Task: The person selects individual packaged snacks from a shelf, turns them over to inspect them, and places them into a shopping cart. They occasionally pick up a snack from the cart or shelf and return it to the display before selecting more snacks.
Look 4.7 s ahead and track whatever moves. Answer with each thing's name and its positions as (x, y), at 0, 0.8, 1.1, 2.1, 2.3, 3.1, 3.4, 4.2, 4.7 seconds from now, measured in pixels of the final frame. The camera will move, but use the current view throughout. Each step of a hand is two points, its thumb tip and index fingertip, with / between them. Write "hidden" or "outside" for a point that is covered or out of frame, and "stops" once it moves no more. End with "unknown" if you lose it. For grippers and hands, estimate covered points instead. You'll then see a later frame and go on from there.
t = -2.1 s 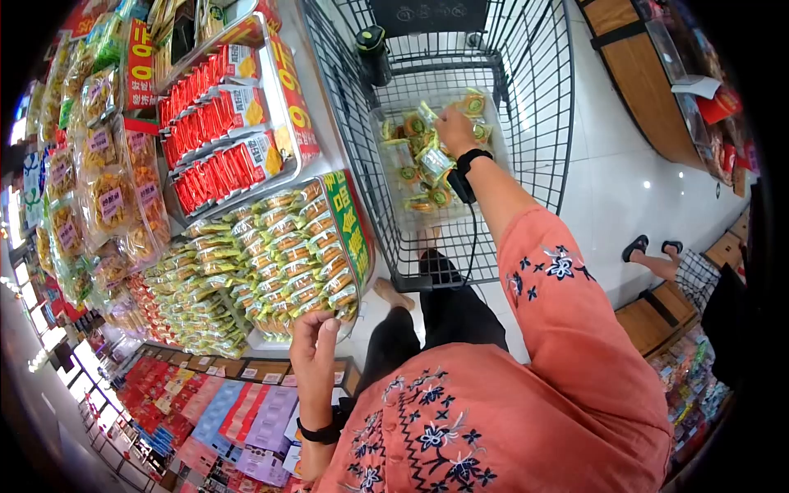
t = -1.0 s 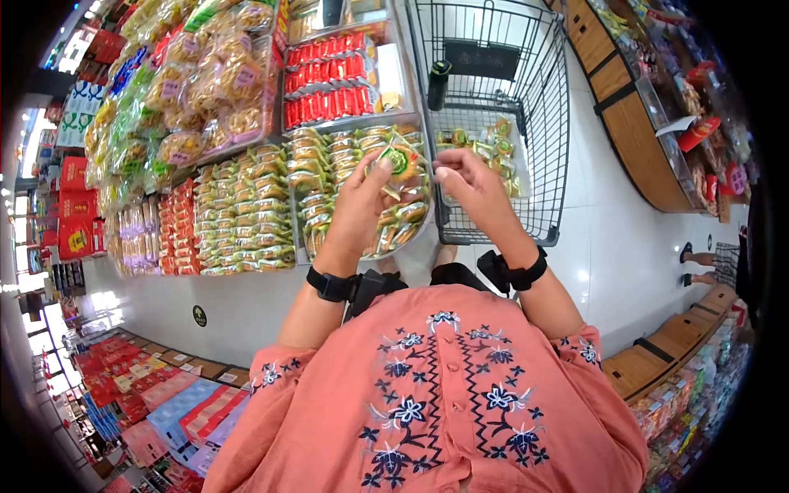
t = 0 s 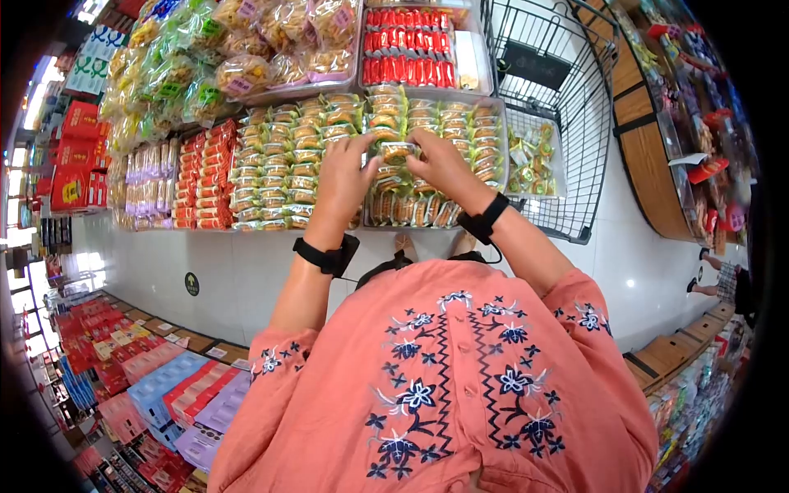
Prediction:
small cake in green-edged wrapper: hidden hidden hidden hidden hidden (531, 168) (529, 167) (516, 140) (435, 162)
left hand: (378, 160)/(373, 137) (375, 157)/(373, 138) (372, 156)/(369, 137) (407, 155)/(400, 150) (459, 169)/(452, 168) (512, 172)/(509, 175) (514, 172)/(509, 174) (503, 162)/(501, 138) (422, 161)/(429, 152)
right hand: (410, 159)/(414, 145) (405, 153)/(407, 137) (397, 154)/(403, 142) (456, 133)/(460, 133) (522, 124)/(519, 126) (529, 162)/(527, 165) (525, 162)/(523, 167) (538, 140)/(528, 148) (451, 167)/(448, 168)

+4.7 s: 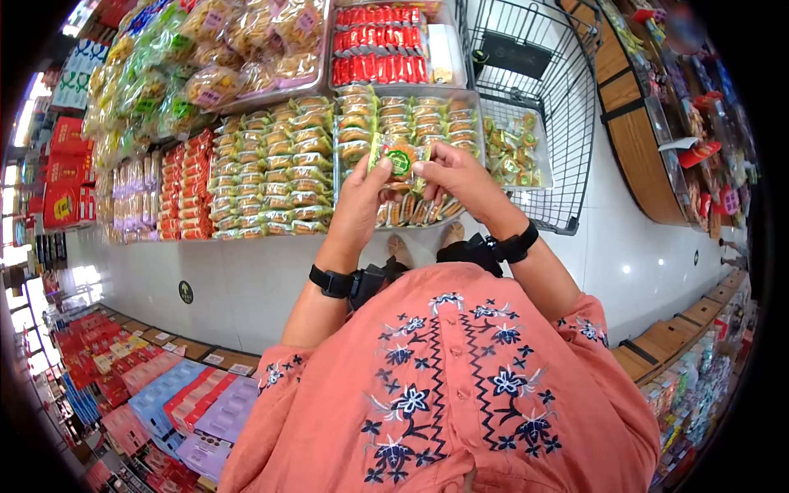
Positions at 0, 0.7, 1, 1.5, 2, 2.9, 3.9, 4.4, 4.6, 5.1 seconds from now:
small cake in green-edged wrapper: (398, 161) (364, 160) (359, 161) (357, 154) stops
left hand: (386, 162)/(395, 151) (343, 204)/(336, 189) (349, 198)/(341, 182) (361, 180)/(351, 157) (365, 181)/(353, 158) (447, 166)/(443, 156) (499, 164)/(490, 158) (495, 167)/(488, 162) (492, 171)/(486, 165) (490, 164)/(485, 161)
right hand: (416, 166)/(415, 166) (372, 169)/(376, 151) (365, 171)/(372, 154) (367, 168)/(376, 155) (370, 167)/(382, 159) (515, 130)/(512, 131) (529, 148)/(528, 143) (521, 154)/(525, 142) (517, 150)/(522, 134) (524, 134)/(524, 137)

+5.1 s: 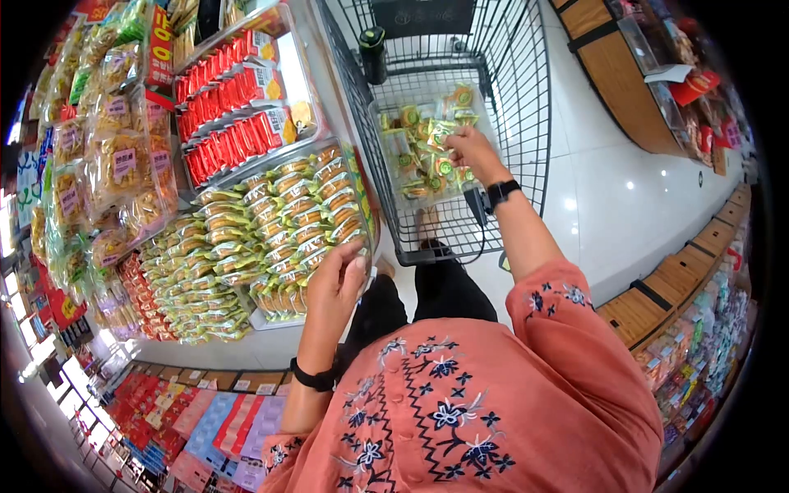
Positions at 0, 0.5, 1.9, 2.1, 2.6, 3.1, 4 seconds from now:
small cake in green-edged wrapper: (443, 136) (346, 286) (247, 291) (250, 283) (248, 275) (247, 280) (252, 281)
left hand: (361, 261)/(360, 248) (309, 287)/(327, 264) (236, 311)/(225, 303) (240, 304)/(228, 296) (237, 299)/(224, 297) (241, 303)/(225, 296) (241, 313)/(225, 307)
right hand: (443, 139)/(448, 137) (343, 290)/(339, 262) (258, 307)/(259, 287) (260, 304)/(262, 286) (255, 291)/(265, 280) (257, 299)/(266, 288) (279, 298)/(286, 288)

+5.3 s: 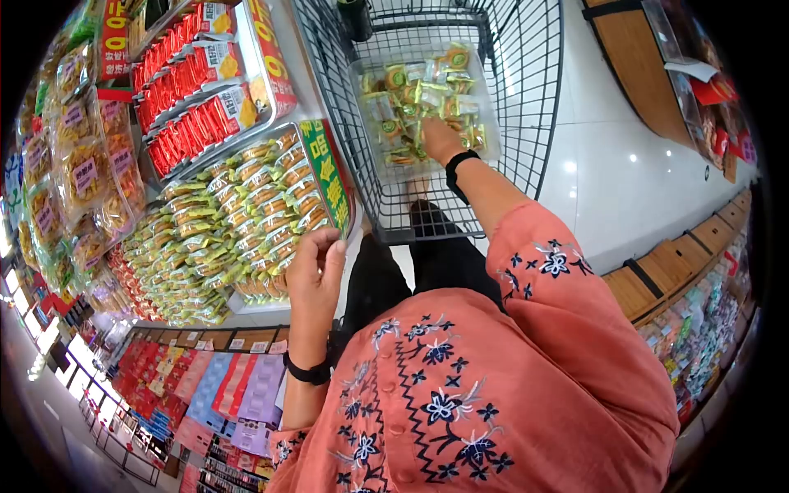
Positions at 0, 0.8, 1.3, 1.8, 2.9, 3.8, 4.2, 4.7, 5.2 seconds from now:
small cake in green-edged wrapper: (422, 133) (413, 121) (312, 236) (257, 324) (221, 306) (222, 293) (223, 294) (224, 297) (220, 287)
left hand: (340, 244)/(336, 237) (361, 206)/(356, 194) (296, 258)/(290, 230) (254, 343)/(251, 319) (226, 332)/(220, 311) (235, 315)/(230, 297) (232, 315)/(226, 301) (230, 312)/(228, 306) (232, 299)/(235, 301)
right hand: (428, 135)/(423, 125) (424, 114)/(422, 115) (324, 247)/(324, 222) (255, 332)/(254, 308) (229, 309)/(229, 298) (228, 297)/(227, 289) (233, 299)/(238, 287) (241, 300)/(247, 288) (369, 171)/(371, 164)

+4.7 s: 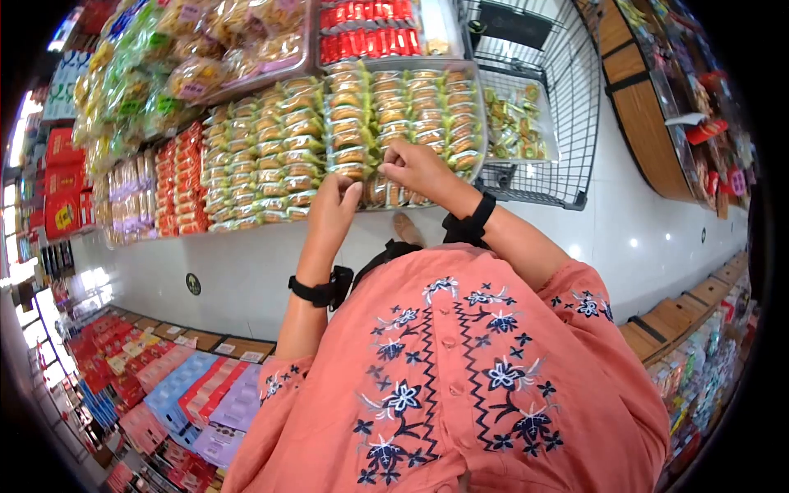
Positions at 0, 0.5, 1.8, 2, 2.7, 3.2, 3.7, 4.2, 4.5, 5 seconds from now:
small cake in green-edged wrapper: hidden hidden (489, 104) (507, 98) (422, 169) (381, 178) (357, 182) (352, 177) (358, 176) (360, 174)
left hand: (358, 184)/(350, 185) (358, 180)/(354, 189) (365, 165)/(365, 178) (358, 178)/(358, 183) (355, 185)/(353, 174) (347, 184)/(348, 171) (336, 190)/(333, 175) (337, 195)/(333, 180) (336, 190)/(330, 183) (341, 188)/(333, 178)
right hand: (383, 169)/(392, 163) (513, 106)/(509, 108) (494, 104)/(492, 109) (519, 98)/(515, 98) (444, 162)/(428, 171) (393, 171)/(382, 180) (369, 194)/(367, 175) (351, 191)/(350, 177) (369, 190)/(376, 173) (372, 182)/(376, 174)

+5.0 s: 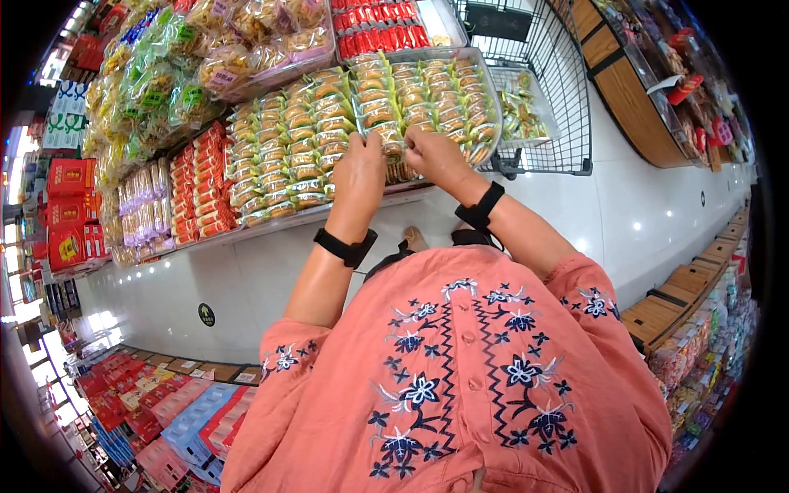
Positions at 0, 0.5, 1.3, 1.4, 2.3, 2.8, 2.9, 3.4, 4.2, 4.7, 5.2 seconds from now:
small cake in green-edged wrapper: hidden hidden hidden hidden hidden hidden hidden (504, 95) (542, 61) (484, 99) (420, 148)
left hand: (382, 157)/(373, 147) (385, 163)/(376, 152) (388, 174)/(383, 168) (388, 173)/(384, 167) (463, 162)/(461, 165) (501, 117)/(499, 123) (505, 115)/(502, 121) (513, 120)/(508, 126) (516, 77)/(511, 84) (481, 97)/(472, 93) (401, 143)/(396, 138)
right hand: (409, 150)/(412, 144) (406, 151)/(409, 143) (405, 159)/(412, 147) (407, 160)/(415, 148) (504, 124)/(503, 126) (527, 108)/(526, 109) (528, 103)/(526, 107) (508, 108)/(500, 101) (559, 58)/(556, 66) (506, 87)/(502, 95) (435, 131)/(432, 135)

